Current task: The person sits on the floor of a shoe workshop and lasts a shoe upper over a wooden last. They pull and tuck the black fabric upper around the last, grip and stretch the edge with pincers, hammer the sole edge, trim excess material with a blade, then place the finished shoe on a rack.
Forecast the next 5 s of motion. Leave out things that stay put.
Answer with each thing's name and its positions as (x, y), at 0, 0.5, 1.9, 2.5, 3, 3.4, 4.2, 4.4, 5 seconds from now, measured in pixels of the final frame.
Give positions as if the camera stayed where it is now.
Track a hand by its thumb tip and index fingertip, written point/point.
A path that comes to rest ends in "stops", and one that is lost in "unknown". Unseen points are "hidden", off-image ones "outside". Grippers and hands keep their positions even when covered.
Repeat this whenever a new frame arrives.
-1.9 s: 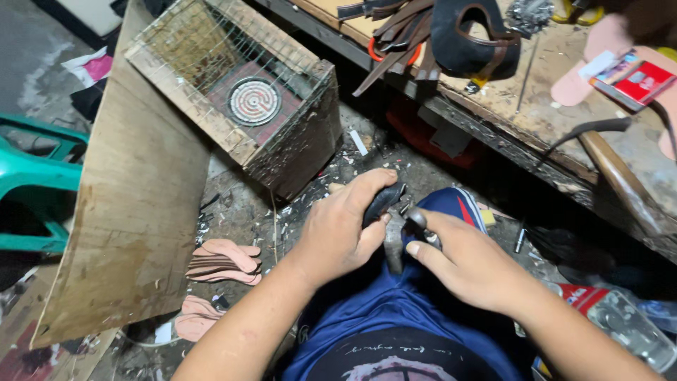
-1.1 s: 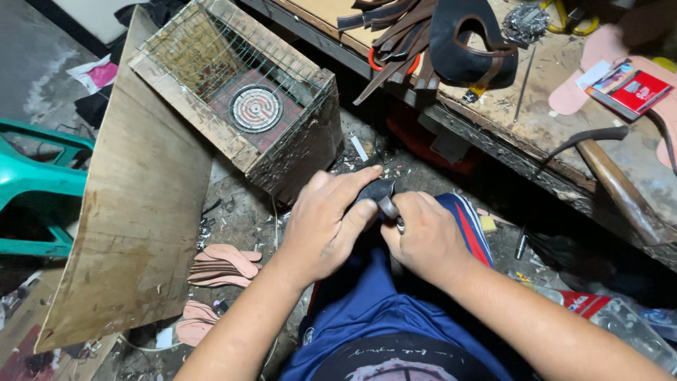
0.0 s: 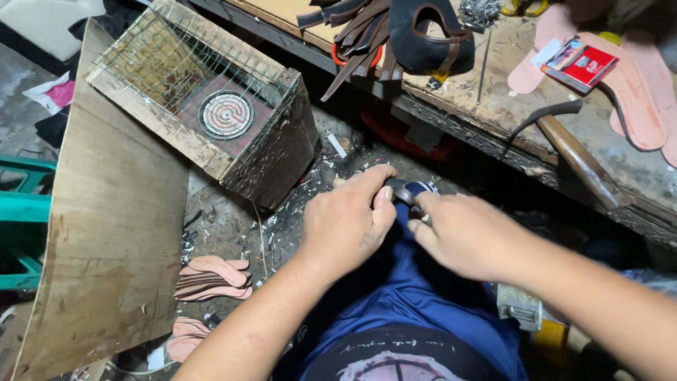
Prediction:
black shoe upper on wooden last: (389, 188) (381, 190) (367, 196) (360, 180) (389, 215) (370, 207) (369, 204) (371, 213) (371, 213)
metal pincers with grey handles: (414, 207) (396, 225) (385, 234) (380, 207) (398, 244) (378, 251) (377, 223) (367, 233) (375, 255)
left hand: (387, 196)/(388, 174) (372, 190)/(379, 170) (363, 201)/(364, 183) (361, 184)/(356, 168) (377, 227)/(385, 201) (355, 211)/(361, 192) (356, 206)/(362, 186) (354, 217)/(363, 194) (354, 230)/(356, 206)
right hand: (415, 230)/(429, 217) (400, 258)/(404, 237) (382, 250)/(372, 240) (372, 215)/(381, 208) (404, 282)/(417, 258) (376, 268)/(361, 257) (373, 239)/(385, 224) (377, 267)/(386, 244) (373, 269)/(364, 269)

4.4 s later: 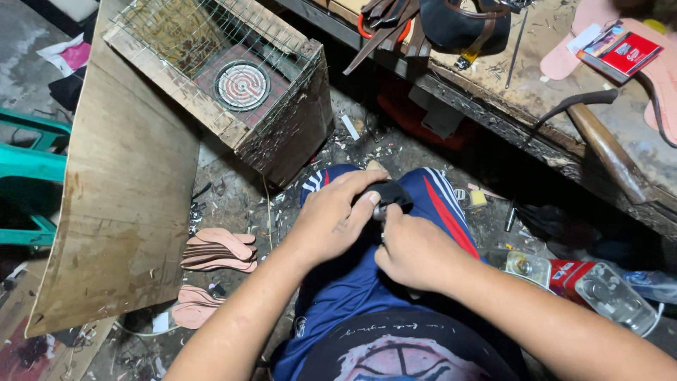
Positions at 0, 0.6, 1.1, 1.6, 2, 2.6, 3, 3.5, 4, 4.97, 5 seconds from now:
metal pincers with grey handles: (380, 215) (388, 237) (374, 218) (379, 233) (374, 214) (365, 236) (371, 221) (366, 229) (368, 219) stops
left hand: (371, 196)/(381, 173) (368, 209)/(373, 186) (361, 203)/(371, 187) (356, 201)/(365, 181) (358, 196)/(363, 177) (349, 196)/(353, 179) (355, 206)/(355, 188) (349, 201)/(350, 185) (352, 206)/(348, 190) (354, 205)/(339, 193) (355, 204)/(339, 192)
right hand: (387, 250)/(398, 228) (384, 251)/(375, 250) (377, 245)/(388, 225) (374, 244)/(358, 239) (370, 224)/(376, 217) (359, 247)/(345, 238) (371, 236)/(372, 232) (360, 245)/(355, 237) (366, 233)/(367, 225) (365, 229)/(370, 228) (365, 227)/(372, 225)

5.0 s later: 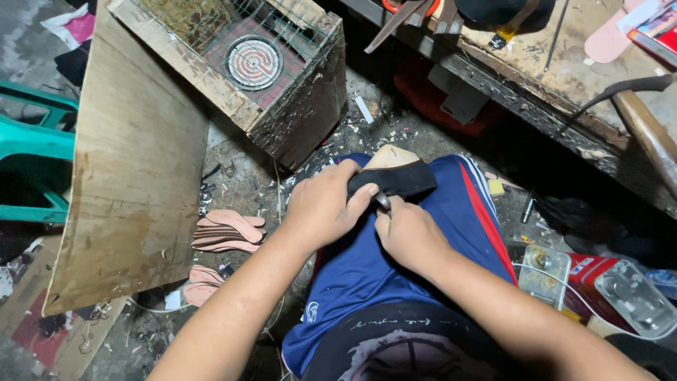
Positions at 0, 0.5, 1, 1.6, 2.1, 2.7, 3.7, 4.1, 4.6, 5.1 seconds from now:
black shoe upper on wooden last: (394, 180) (392, 180) (387, 183) (416, 210) (415, 225) (416, 221) (409, 207) (392, 174) (398, 172) (396, 186)
metal pincers with grey handles: (384, 204) (381, 206) (451, 272) (477, 281) stops
cobbler's hammer with wooden handle: (645, 130) (645, 130) (645, 130) (641, 129) (483, 190) (584, 152) (570, 194) (519, 170) (505, 178) (544, 154)
left hand: (372, 191)/(355, 178) (377, 193)/(347, 184) (376, 199)/(349, 186) (419, 124)/(440, 148) (433, 138)/(448, 158) (429, 130)/(448, 166) (414, 171)/(418, 160) (407, 185)/(413, 159) (354, 153)/(344, 132) (368, 194)/(363, 167)
right hand: (381, 215)/(387, 213) (369, 213)/(378, 216) (444, 288)/(445, 239) (626, 167)/(660, 147) (481, 220)/(493, 223) (514, 180)/(516, 181) (528, 222)/(529, 215) (490, 221)/(506, 169) (477, 221)/(485, 189) (457, 210)/(462, 186)

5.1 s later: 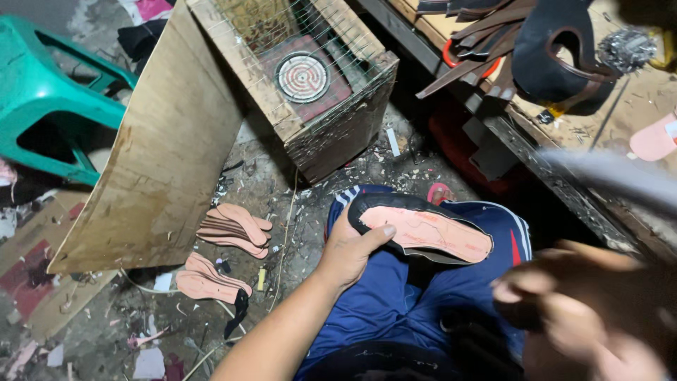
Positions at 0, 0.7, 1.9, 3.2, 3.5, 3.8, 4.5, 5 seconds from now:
black shoe upper on wooden last: (421, 230) (414, 221) (439, 229) (459, 241) (466, 243) (459, 263) (471, 268) (448, 256)
cobbler's hammer with wooden handle: (603, 249) (469, 264) (581, 262) outside outside stops
left hand: (392, 230)/(392, 203) (386, 224)/(384, 203) (445, 248)/(449, 209) (438, 247)/(441, 211) (468, 247)/(455, 213) (468, 272)/(461, 226) (449, 275)/(463, 235) (412, 232)/(411, 182)
right hand: (482, 271)/(491, 248) (427, 270)/(436, 232) (554, 286)/(573, 251) (649, 281)/outside (464, 258)/(484, 247) (493, 266)/(490, 266) (544, 289)/(482, 285) (461, 323)/(444, 257)

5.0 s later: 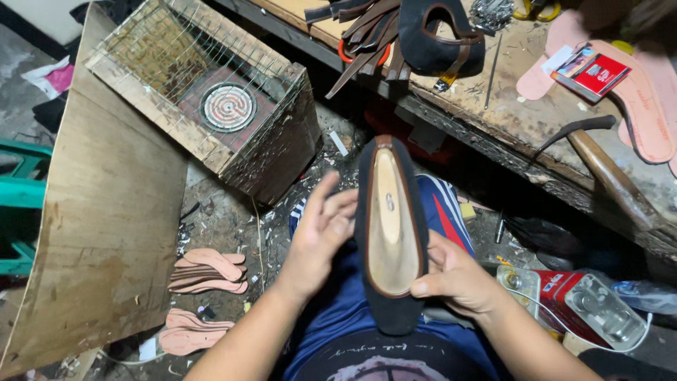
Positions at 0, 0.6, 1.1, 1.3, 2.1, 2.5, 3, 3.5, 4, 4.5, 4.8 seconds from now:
black shoe upper on wooden last: (391, 233) (395, 248) (401, 275) (402, 281) (381, 245) (348, 260) (365, 268) (375, 266) (307, 215) (316, 238) (306, 228)
long thin steel blade: (493, 72) (493, 72) (493, 72) (493, 72) (493, 72) (493, 72) (493, 72) (493, 72) (493, 72) (502, 52) (511, 67)
left hand: (344, 221)/(338, 175) (403, 279)/(391, 217) (412, 323)/(397, 246) (413, 327)/(398, 250) (347, 231)/(345, 214) (360, 222)/(354, 176) (384, 243)/(356, 179) (395, 250)/(366, 187) (313, 208)/(266, 149) (286, 211)/(302, 194) (271, 179)/(286, 176)
right hand: (415, 290)/(392, 235) (428, 216)/(407, 187) (430, 266)/(412, 227) (426, 274)/(411, 233) (415, 237)/(398, 226) (395, 219)/(393, 196) (391, 228)/(383, 204) (396, 206)/(395, 202) (488, 130)/(500, 118) (489, 73)/(503, 68) (501, 56)/(503, 69)

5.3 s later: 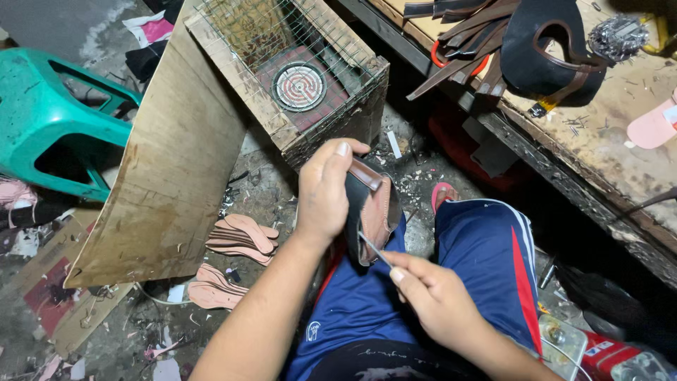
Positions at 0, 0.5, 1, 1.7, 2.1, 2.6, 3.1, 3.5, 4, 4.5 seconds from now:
black shoe upper on wooden last: (371, 212) (405, 243) (401, 260) (397, 234) (382, 205) (402, 226) (387, 206) (387, 225) (398, 263) (419, 278)
metal pincers with grey handles: (498, 349) (498, 349) (498, 349) (498, 349) (498, 349) (498, 349) (507, 337) (446, 322) (482, 365) (518, 379)
long thin steel blade: (381, 256) (427, 261) (454, 286) (428, 281) (540, 196) (631, 135) (632, 150) stops
left hand: (341, 151)/(363, 157) (390, 202)/(396, 209) (413, 283)/(395, 216) (402, 264)/(403, 194) (400, 233)/(377, 150) (413, 264)/(402, 187) (404, 239)/(381, 161) (397, 264)/(389, 176) (401, 302)/(425, 220) (419, 309)/(439, 236)
right hand: (394, 269)/(379, 257) (441, 272)/(428, 282) (465, 298)/(443, 276) (429, 280)/(402, 270) (543, 213)/(541, 220) (600, 155)/(623, 149) (489, 348)/(512, 321) (433, 313)/(412, 282) (463, 341)/(433, 331) (466, 354)/(454, 347)

